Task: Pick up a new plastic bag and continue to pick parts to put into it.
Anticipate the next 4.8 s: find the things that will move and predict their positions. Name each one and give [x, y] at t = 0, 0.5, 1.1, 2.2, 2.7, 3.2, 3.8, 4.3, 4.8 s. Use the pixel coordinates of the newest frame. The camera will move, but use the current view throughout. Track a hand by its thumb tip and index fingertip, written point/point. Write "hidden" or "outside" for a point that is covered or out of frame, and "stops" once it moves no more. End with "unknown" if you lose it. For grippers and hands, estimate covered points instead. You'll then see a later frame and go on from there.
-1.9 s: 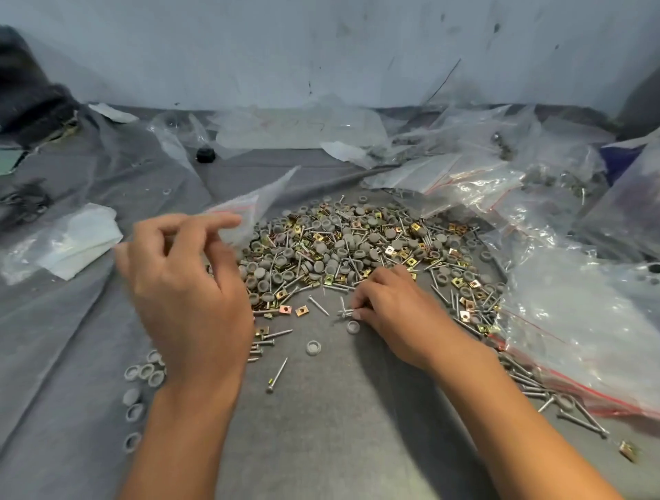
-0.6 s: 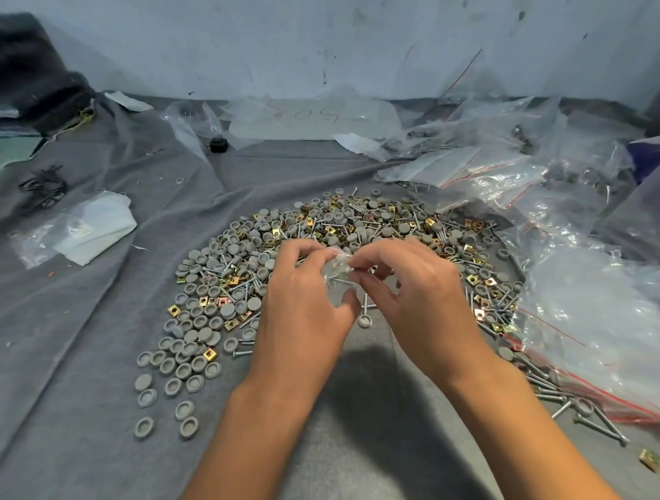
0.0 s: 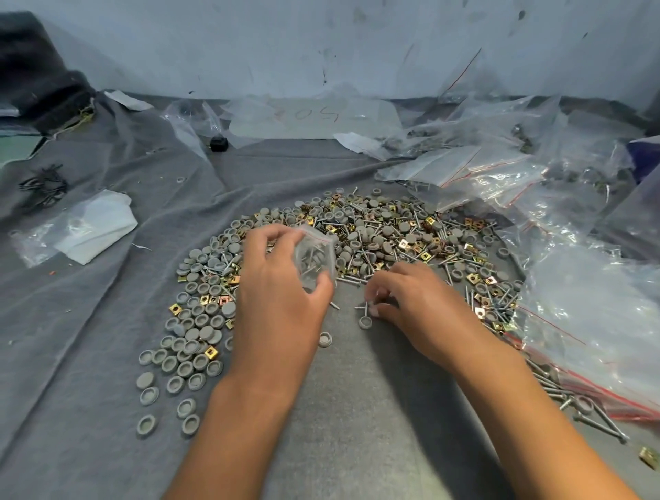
small clear zip bag: [315, 258] [324, 267] [328, 270] [318, 267] [327, 266] [326, 263] [281, 255] [298, 257] [305, 265]
silver screw: [366, 307] [361, 294] hidden hidden hidden hidden hidden hidden hidden
silver screw: hidden hidden hidden [360, 281] [329, 268] hidden hidden hidden hidden
grey plastic cap: hidden hidden hidden hidden hidden hidden hidden [387, 223] [322, 241]
left hand: [326, 271]/[302, 232] [336, 284]/[318, 240] [342, 283]/[321, 240] [333, 282]/[314, 242] [345, 289]/[327, 243] [344, 285]/[333, 245] [270, 258]/[282, 234] [305, 272]/[307, 236] [320, 281]/[307, 235]
right hand: [365, 305]/[360, 291] [365, 287]/[368, 282] [358, 254]/[357, 240] [376, 288]/[371, 276] [344, 276]/[336, 263] [329, 265]/[327, 266] [373, 252]/[368, 241] [376, 228]/[373, 227] [312, 250]/[305, 233]

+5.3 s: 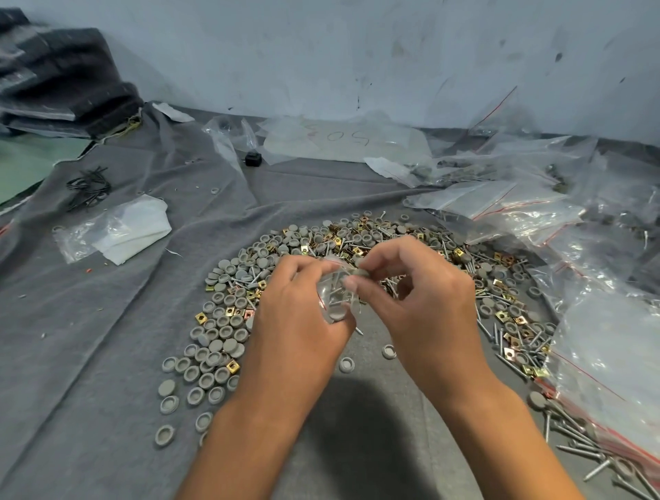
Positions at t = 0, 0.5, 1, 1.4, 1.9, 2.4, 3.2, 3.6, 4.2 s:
small clear zip bag: [337, 293] [338, 292] [333, 282] [331, 282] [334, 291] [335, 289] [340, 291] [297, 261] [309, 273]
left hand: [350, 303]/[342, 261] [349, 301]/[348, 263] [305, 289]/[335, 257] [310, 290]/[341, 255] [350, 296]/[350, 258] [348, 297]/[347, 256] [351, 299]/[349, 257] [250, 255]/[258, 218] [302, 270]/[324, 237]
right hand: [351, 279]/[369, 269] [378, 261]/[389, 254] [427, 304]/[427, 297] [424, 289]/[422, 287] [350, 291]/[353, 279] [412, 265]/[412, 252] [358, 271]/[362, 266] [392, 318]/[402, 304] [418, 320]/[404, 306]

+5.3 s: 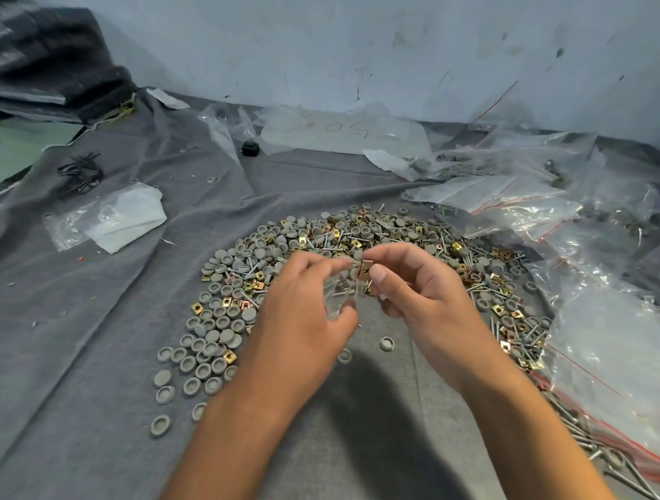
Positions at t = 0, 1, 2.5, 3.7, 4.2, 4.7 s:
small clear zip bag: [343, 287] [339, 284] [344, 284] [339, 280] [338, 275] [315, 263]
left hand: [355, 301]/[354, 254] [363, 279]/[359, 276] [365, 296]/[365, 253] [353, 291]/[354, 250] [347, 284]/[346, 243] [326, 270]/[326, 232]
right hand: [371, 270]/[358, 257] [360, 272]/[361, 271] [369, 274]/[373, 256] [363, 273]/[358, 239] [381, 251]/[387, 239] [355, 293]/[359, 282]

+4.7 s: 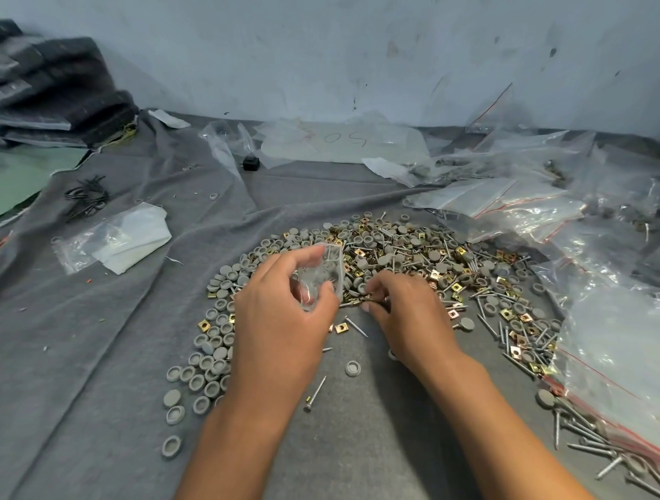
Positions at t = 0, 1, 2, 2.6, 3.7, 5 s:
small clear zip bag: [319, 277] [325, 281] [372, 315] [361, 315] [373, 329] [385, 328]
left hand: [330, 283]/[328, 245] [335, 290]/[332, 249] [370, 300]/[355, 274] [391, 284]/[355, 253] [391, 298]/[368, 255] [399, 298]/[363, 261]
right hand: [361, 304]/[364, 291] [353, 302]/[357, 281] [421, 258]/[408, 262] [431, 281]/[439, 259] [401, 295]/[422, 242] [412, 289]/[438, 252]

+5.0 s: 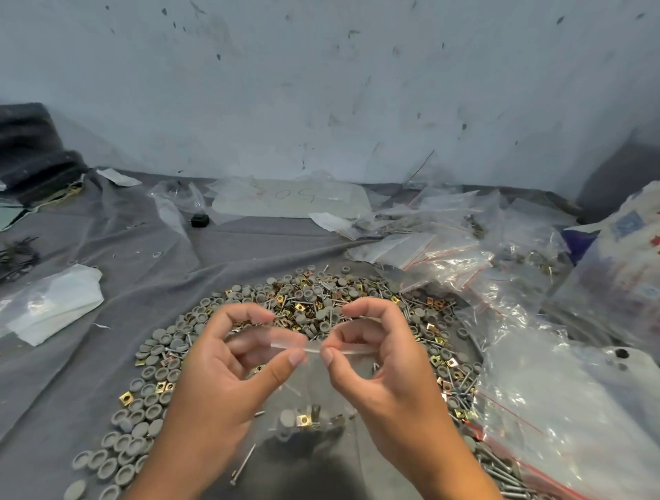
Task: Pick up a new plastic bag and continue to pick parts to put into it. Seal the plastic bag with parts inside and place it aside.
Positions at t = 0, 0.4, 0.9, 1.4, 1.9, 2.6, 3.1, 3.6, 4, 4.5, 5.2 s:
small clear zip bag: [315, 387] [312, 384] [305, 387] [313, 418] [323, 398] [437, 220] hidden hidden hidden hidden hidden
small clear zip bag: hidden hidden hidden hidden hidden hidden [553, 426] [487, 371] [326, 331] [306, 351] [314, 371]
left hand: [304, 362]/[274, 327] [304, 368]/[267, 327] [285, 359]/[234, 353] [310, 397]/[263, 360] [311, 367]/[286, 339] [244, 300]/[236, 276] [264, 316]/[261, 290] [357, 365]/[356, 332] [320, 340]/[317, 337] [308, 341]/[282, 319] [287, 361]/[291, 368]
right hand: [321, 351]/[339, 316] [322, 357]/[344, 308] [336, 363]/[373, 330] [349, 385]/[380, 363] [330, 350]/[332, 349] [452, 225]/[450, 234] [556, 440]/[558, 419] [521, 315]/[486, 317] [392, 299]/[349, 314] [343, 341]/[336, 354] [316, 372]/[335, 396]

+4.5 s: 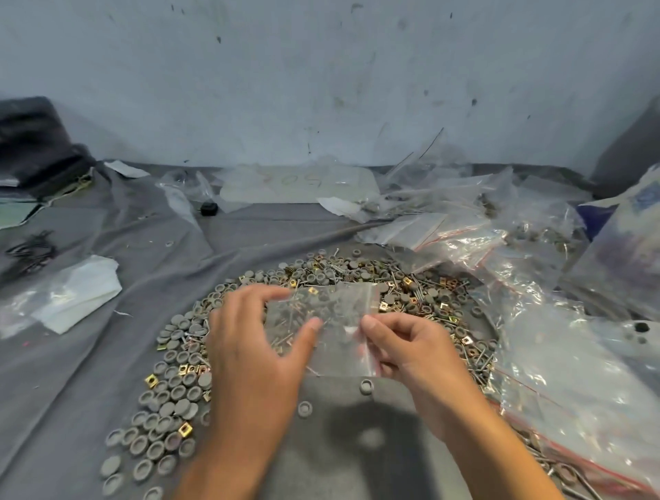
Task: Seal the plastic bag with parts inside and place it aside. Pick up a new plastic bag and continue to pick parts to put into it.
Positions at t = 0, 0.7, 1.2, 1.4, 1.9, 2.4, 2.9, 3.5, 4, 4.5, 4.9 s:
small clear zip bag: [322, 330] [330, 349] [329, 350] [338, 351] [347, 348] [354, 359] [339, 346] [333, 326] [347, 329] [352, 354] [321, 315]
silver screw: hidden hidden hidden hidden hidden [375, 346] [347, 355] [341, 364] [346, 368] hidden hidden
silver screw: hidden hidden hidden hidden hidden hidden hidden hidden [379, 311] [356, 337] hidden
left hand: [324, 320]/[297, 299] [303, 341]/[308, 347] [315, 352]/[328, 329] [329, 357]/[335, 328] [357, 365]/[351, 322] [348, 373]/[358, 338] [345, 358]/[345, 309] [311, 332]/[314, 295] [321, 336]/[333, 291] [355, 367]/[356, 309] [296, 322]/[298, 282]
right hand: [358, 319]/[351, 332] [332, 350]/[351, 373] [480, 376]/[488, 350] [466, 378]/[462, 348] [430, 357]/[426, 344] [389, 357]/[386, 357] [416, 342]/[428, 346] [419, 370]/[423, 363] [389, 315]/[380, 314] [362, 341]/[354, 323] [423, 335]/[429, 327]

